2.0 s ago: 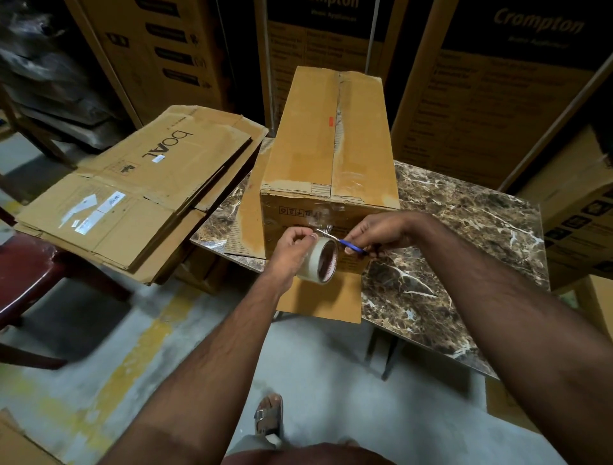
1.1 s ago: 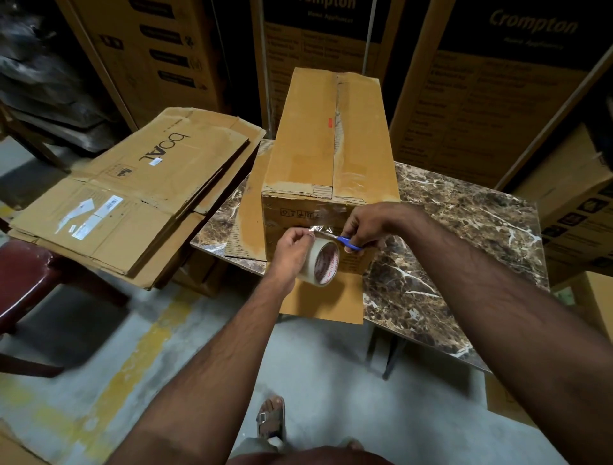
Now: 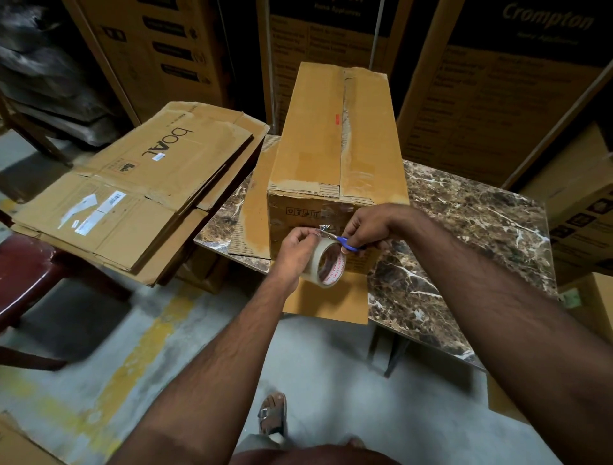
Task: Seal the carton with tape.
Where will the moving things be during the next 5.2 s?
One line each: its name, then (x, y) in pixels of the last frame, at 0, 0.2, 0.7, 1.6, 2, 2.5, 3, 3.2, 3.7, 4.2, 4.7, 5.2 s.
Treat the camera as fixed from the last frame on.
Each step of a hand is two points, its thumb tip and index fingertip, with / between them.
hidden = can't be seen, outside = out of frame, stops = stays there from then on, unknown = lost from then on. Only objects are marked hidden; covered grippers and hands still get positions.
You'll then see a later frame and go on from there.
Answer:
roll of clear tape: (326, 263) (325, 263) (318, 275) (418, 303) (434, 295) (442, 278) (452, 257) (452, 237) (361, 122) (276, 69) (296, 109) (297, 111)
blue-handled scissors: (342, 241) (340, 240) (354, 259) (431, 266) (448, 263) (460, 249) (487, 218) (493, 194) (406, 124) (359, 127) (324, 129) (323, 133)
left hand: (316, 232)/(319, 234) (317, 233)/(320, 234) (312, 244)/(317, 247) (417, 278)/(424, 275) (432, 265)/(434, 263) (445, 247)/(442, 238) (435, 219)/(441, 221) (445, 200)/(445, 198) (351, 98)/(374, 94) (308, 71)/(309, 68) (325, 144)/(321, 125) (317, 147)/(317, 130)
right hand: (347, 249)/(347, 252) (344, 248)/(344, 249) (356, 277)/(361, 268) (423, 280)/(427, 260) (442, 275)/(442, 255) (452, 260)/(455, 241) (463, 230)/(476, 217) (469, 206)/(481, 189) (391, 141)/(400, 114) (335, 167)/(350, 158) (324, 217)/(351, 186) (335, 224)/(349, 188)

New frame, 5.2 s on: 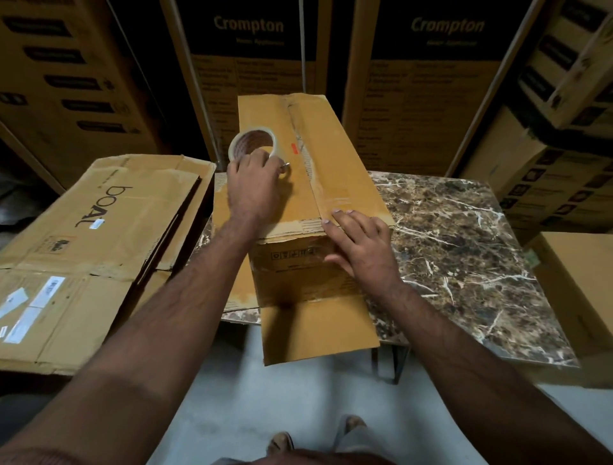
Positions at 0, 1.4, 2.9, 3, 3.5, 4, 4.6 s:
roll of clear tape: (253, 149) (269, 144) (431, 153) (433, 147) (483, 148) (456, 139) (458, 133)
blue-handled scissors: (285, 165) (300, 165) (415, 148) (419, 143) (435, 137) (419, 127) (406, 125)
left hand: (283, 180)/(278, 163) (289, 169)/(291, 153) (418, 132)/(428, 123) (425, 127)/(435, 119) (463, 127)/(464, 129) (448, 110)/(443, 120) (433, 104)/(427, 113)
right hand: (323, 255)/(328, 216) (322, 199)/(329, 182) (438, 167)/(441, 149) (432, 165)/(428, 155) (495, 145)/(474, 151) (455, 157)/(458, 139) (449, 153)/(454, 140)

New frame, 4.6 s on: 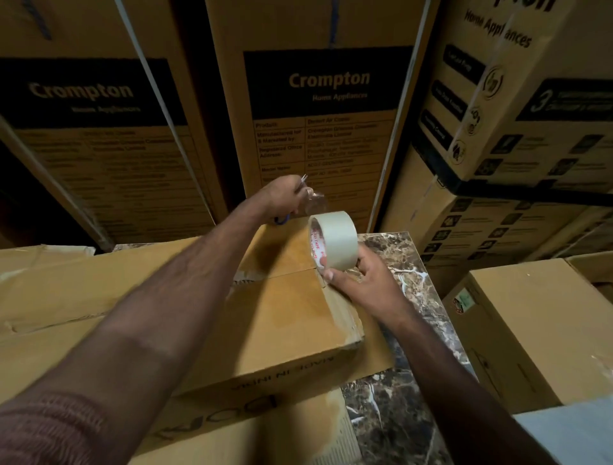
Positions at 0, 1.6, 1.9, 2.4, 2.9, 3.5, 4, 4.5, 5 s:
roll of clear tape: (333, 242) (339, 254) (336, 258) (347, 292) (351, 306) (359, 331) (366, 351) (388, 453) outside
left hand: (310, 188)/(306, 197) (291, 206)/(282, 206) (314, 227)/(302, 231) (314, 224)/(301, 226) (323, 246)/(306, 240) (312, 287)/(305, 253) (316, 292)/(314, 267) (341, 308)/(319, 286) (359, 360)/(332, 294)
right hand: (325, 272)/(332, 247) (336, 237)/(333, 236) (339, 242)/(330, 245) (345, 267)/(339, 272) (339, 312)/(340, 298) (348, 351)/(349, 324) (358, 382)/(364, 355) (382, 446)/(384, 436) outside

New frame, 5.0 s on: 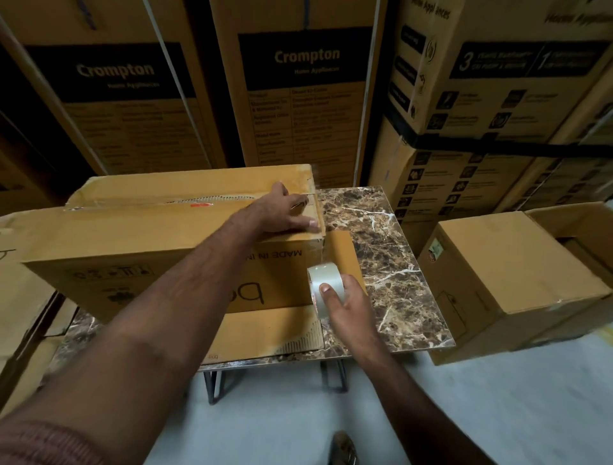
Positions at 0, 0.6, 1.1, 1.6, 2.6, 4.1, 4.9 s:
blue-handled scissors: hidden hidden hidden hidden hidden (359, 273) (343, 267)
left hand: (316, 226)/(303, 196) (318, 252)/(309, 201) (327, 248)/(310, 200) (319, 255)/(316, 197) (323, 239)/(303, 209) (314, 273)/(304, 270) (309, 272)/(312, 271)
right hand: (323, 281)/(327, 286) (312, 271)/(319, 276) (314, 275)/(316, 276) (313, 269)/(315, 272) (317, 261)/(327, 275) (373, 282)/(364, 276) (355, 271)/(343, 272)

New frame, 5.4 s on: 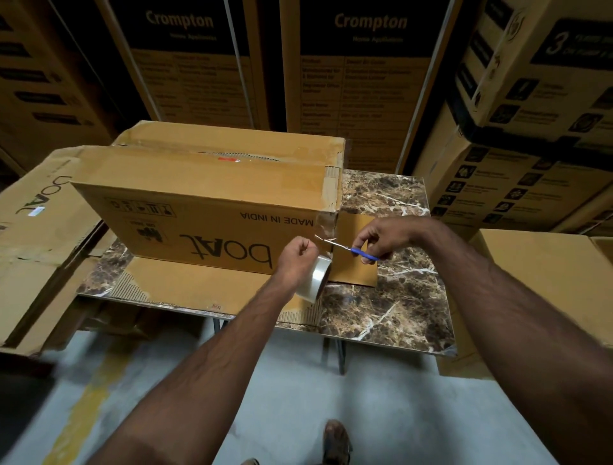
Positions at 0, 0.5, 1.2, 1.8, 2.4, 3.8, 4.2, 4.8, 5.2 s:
roll of clear tape: (314, 277) (305, 280) (259, 294) (235, 292) (232, 235) (286, 110) (288, 110) (292, 120) (291, 124)
blue-handled scissors: (353, 250) (340, 273) (266, 262) (237, 262) (269, 194) (310, 120) (313, 121) (315, 130) (316, 132)
left hand: (313, 247)/(316, 252) (295, 256)/(297, 263) (258, 268)/(260, 269) (233, 261)/(234, 263) (207, 211)/(224, 210) (307, 136)/(300, 128) (310, 133)/(302, 130) (309, 143)/(303, 135) (306, 141)/(302, 135)
right hand: (365, 258)/(355, 255) (347, 285)/(342, 278) (267, 274)/(265, 254) (240, 273)/(234, 256) (261, 214)/(270, 182) (359, 113)/(343, 133) (373, 141)/(352, 150) (346, 144)/(337, 153) (341, 161)/(341, 161)

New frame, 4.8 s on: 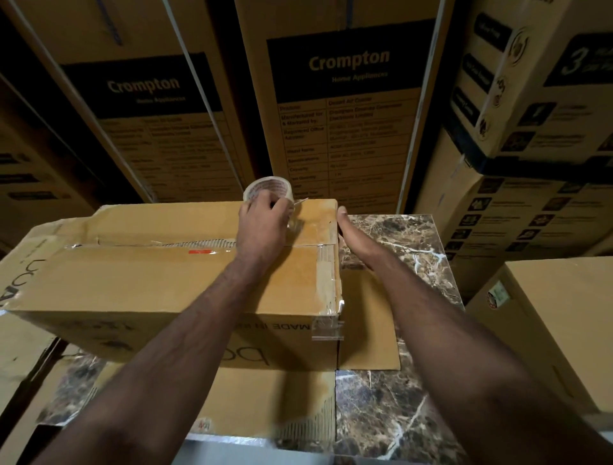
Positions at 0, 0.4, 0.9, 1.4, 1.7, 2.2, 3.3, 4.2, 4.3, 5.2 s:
roll of clear tape: (268, 196) (268, 200) (273, 222) (271, 223) (269, 224) (278, 231) (278, 221) (278, 223) (279, 234) (282, 228)
blue-handled scissors: (298, 203) (299, 206) (310, 236) (308, 237) (306, 235) (313, 245) (313, 234) (313, 236) (314, 246) (316, 245)
left hand: (292, 221)/(285, 210) (288, 219)/(283, 210) (300, 251)/(297, 230) (295, 251)/(292, 228) (290, 250)/(288, 230) (297, 260)/(293, 247) (298, 248)/(297, 234) (300, 254)/(296, 235) (300, 262)/(299, 242) (298, 259)/(296, 247)
right hand: (337, 214)/(329, 218) (334, 240)/(335, 231) (343, 260)/(334, 242) (310, 324)/(344, 277) (310, 330)/(355, 292) (325, 281)/(326, 255) (324, 202)/(342, 197) (324, 312)/(348, 259) (320, 331)/(348, 275) (307, 213)/(314, 195)

